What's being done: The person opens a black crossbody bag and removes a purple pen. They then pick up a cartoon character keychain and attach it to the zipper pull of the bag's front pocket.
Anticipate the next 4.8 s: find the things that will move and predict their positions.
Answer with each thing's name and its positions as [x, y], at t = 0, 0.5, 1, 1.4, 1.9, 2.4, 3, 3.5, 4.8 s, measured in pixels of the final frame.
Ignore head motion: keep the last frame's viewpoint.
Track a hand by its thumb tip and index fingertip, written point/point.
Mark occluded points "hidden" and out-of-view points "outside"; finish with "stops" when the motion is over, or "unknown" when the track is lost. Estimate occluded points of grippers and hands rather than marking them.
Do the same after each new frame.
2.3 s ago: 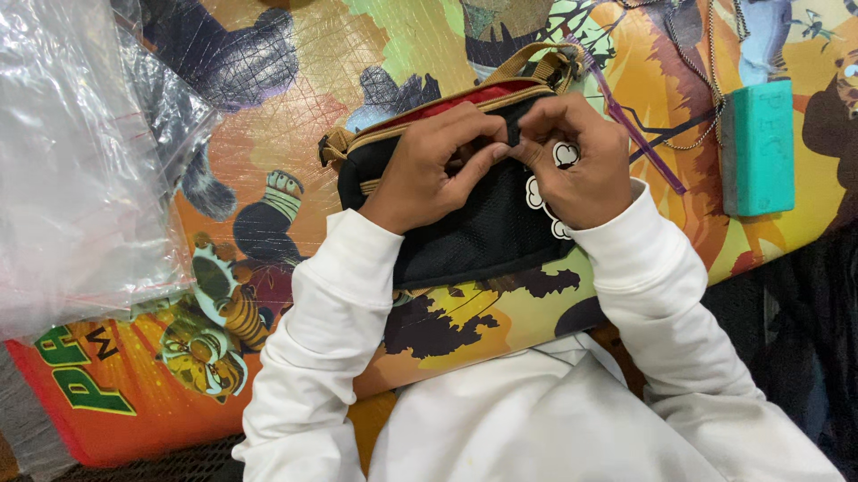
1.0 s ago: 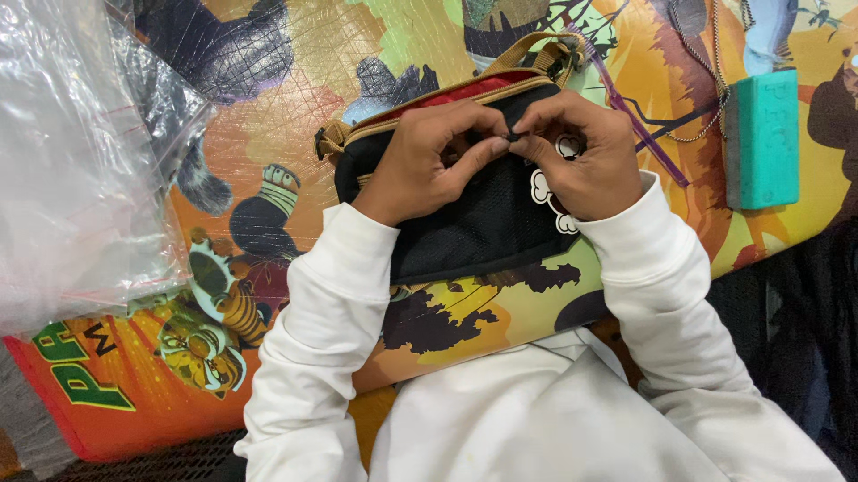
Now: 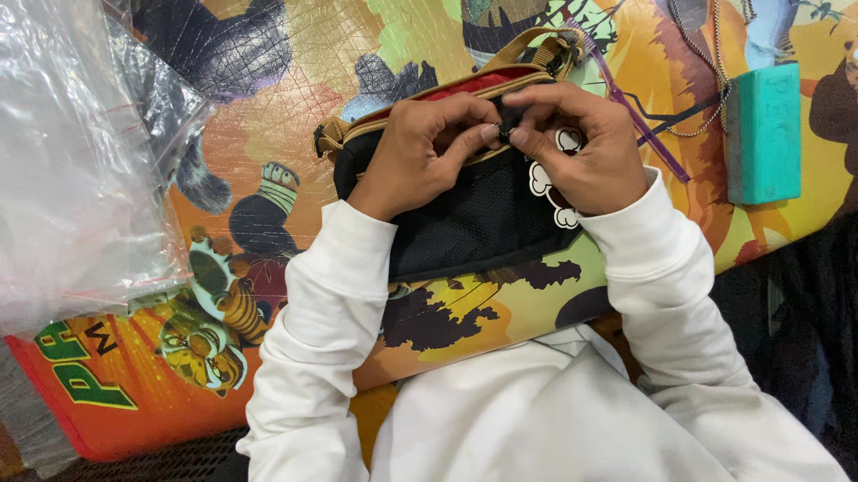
right hand: [511, 130]/[508, 101] [510, 132]/[512, 128] [508, 134]/[512, 128] [504, 139]/[511, 133] [505, 135]/[507, 124] stops

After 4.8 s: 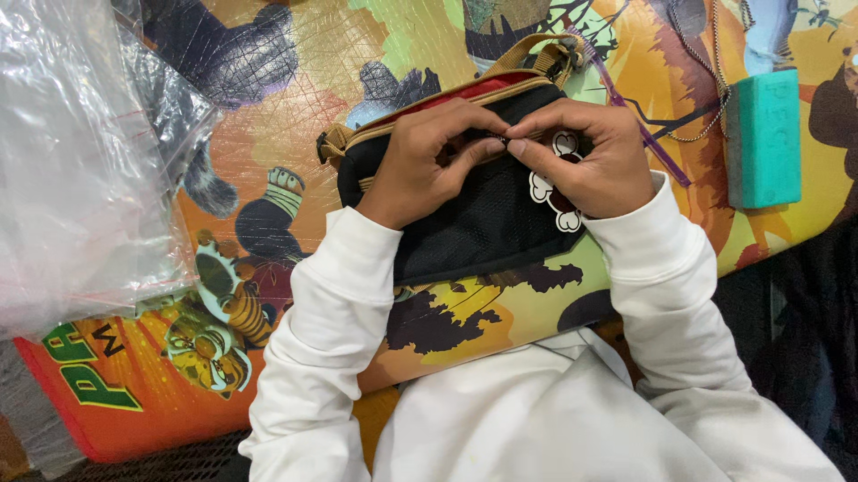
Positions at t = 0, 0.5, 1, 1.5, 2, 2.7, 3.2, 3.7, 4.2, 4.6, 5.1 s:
skull-and-crossbones tag keychain: [559, 183] [545, 181] [534, 178] [537, 174] [538, 163] [531, 158] [535, 171] [481, 84] [453, 37] [461, 38] [463, 50]
black crossbody bag with tan trim: [464, 183] [460, 183] [459, 179] [460, 174] [463, 171] stops
left hand: [504, 145]/[504, 132] [489, 126]/[495, 128] [471, 117]/[478, 116] [470, 108]/[477, 115] [482, 119]/[489, 100] [493, 125]/[490, 118] [501, 133]/[520, 131] [475, 108]/[470, 91] [466, 87]/[459, 92] [471, 99]/[453, 64] [477, 103]/[461, 81]
right hand: [512, 141]/[512, 133] [524, 149]/[513, 110] [495, 135]/[480, 117] [491, 140]/[484, 129] [491, 128]/[491, 122] [492, 113]/[492, 104] [494, 104]/[496, 106] [491, 107]/[498, 104] [475, 109]/[479, 106] [480, 114]/[482, 109] [473, 124]/[519, 105]

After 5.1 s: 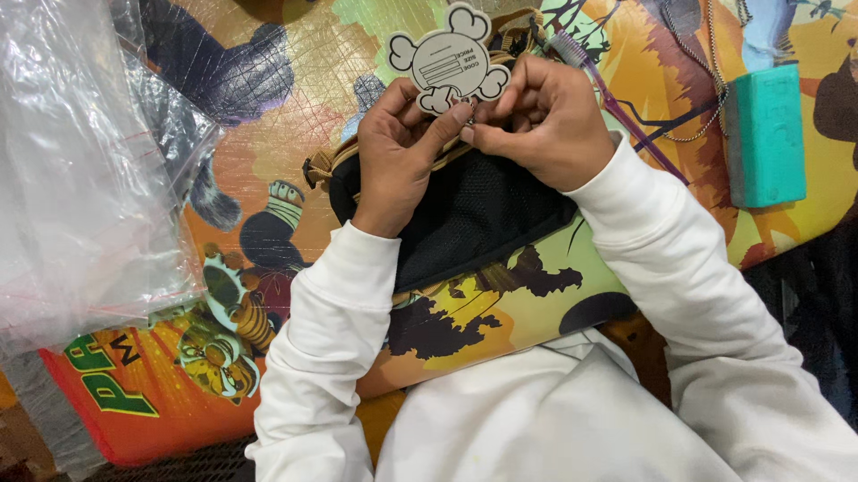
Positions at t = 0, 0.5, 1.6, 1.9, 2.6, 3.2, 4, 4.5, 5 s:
skull-and-crossbones tag keychain: [449, 60] [464, 90] [447, 55] [448, 63] [437, 75] [438, 67] [448, 54] [446, 48] [444, 46]
left hand: [464, 112]/[449, 91] [468, 112]/[454, 100] [475, 94]/[438, 128] [453, 102]/[421, 110] [450, 102]/[426, 95] [479, 116]/[432, 86] [473, 121]/[449, 106] [424, 77]/[409, 51] [457, 81]/[448, 37]
right hand: [464, 132]/[509, 111] [473, 113]/[456, 108] [483, 102]/[486, 95] [485, 106]/[485, 96] [501, 87]/[503, 60] [484, 123]/[490, 86] [482, 124]/[493, 98] [482, 129]/[489, 100] [475, 130]/[485, 96]

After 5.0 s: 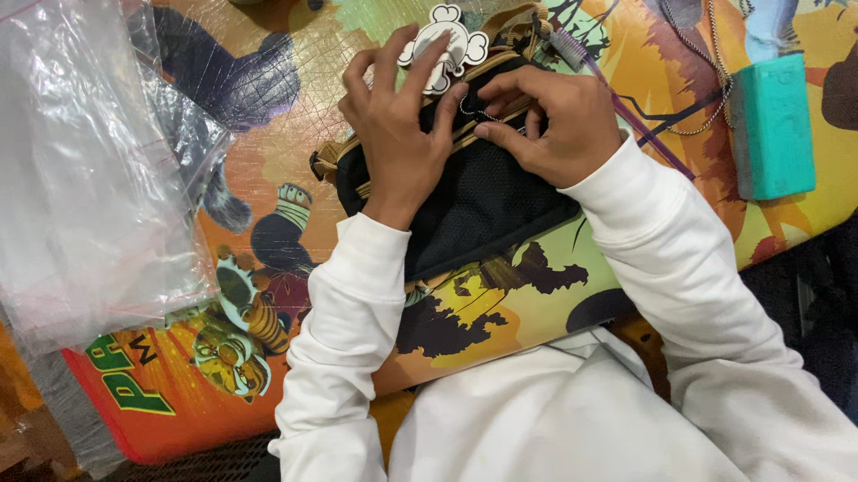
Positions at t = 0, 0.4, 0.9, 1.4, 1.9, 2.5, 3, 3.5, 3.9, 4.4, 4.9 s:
skull-and-crossbones tag keychain: [444, 47] [448, 55] [444, 67] [434, 68] [433, 76] [437, 78] [438, 76] [435, 70] [436, 73] [440, 85] [439, 89]
left hand: [457, 80]/[447, 37] [458, 82]/[461, 74] [463, 94]/[467, 84] [470, 100]/[480, 88] [470, 103]/[473, 108] [480, 105]/[475, 109] [474, 101]/[478, 99] [468, 98]/[478, 91] [476, 106]/[478, 103] [481, 112]/[477, 107] [485, 112]/[474, 111]
right hand: [476, 127]/[485, 94] [475, 114]/[480, 99] [481, 115]/[488, 101] [492, 105]/[496, 107] [498, 107]/[496, 109] [497, 105]/[497, 102] [497, 99]/[500, 100] [496, 100]/[499, 101] [489, 113]/[501, 84] [487, 115]/[498, 116] [496, 117]/[505, 100]

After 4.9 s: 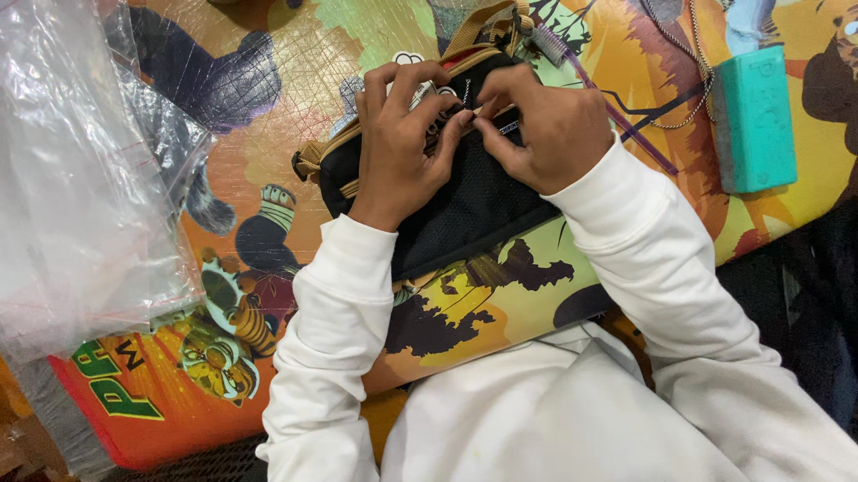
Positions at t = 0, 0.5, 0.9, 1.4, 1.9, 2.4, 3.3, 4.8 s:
left hand: [466, 108]/[455, 108] [461, 109]/[452, 108] [457, 111]/[453, 111] [457, 109]/[455, 111] [459, 106]/[455, 114] [459, 108]/[456, 113] [451, 105]/[452, 112] [443, 101]/[445, 108]
right hand: [478, 113]/[486, 96] [461, 125]/[467, 125] [478, 109]/[485, 109] [461, 127]/[471, 121] [452, 114]/[469, 110] [460, 110]/[457, 101] [470, 113]/[476, 110] [465, 115]/[460, 80]

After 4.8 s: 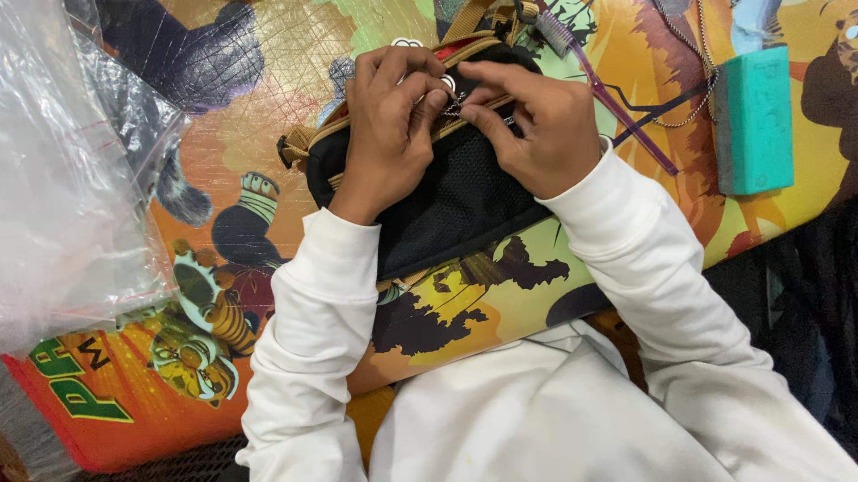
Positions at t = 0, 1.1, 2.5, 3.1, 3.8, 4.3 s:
left hand: [442, 90]/[443, 98] [453, 97]/[439, 116] [466, 95]/[465, 106] [464, 98]/[463, 98] [454, 92]/[472, 87] [457, 96]/[466, 104]
right hand: [465, 106]/[461, 68] [470, 117]/[470, 113] [485, 96]/[488, 99] [482, 95]/[478, 103] stops

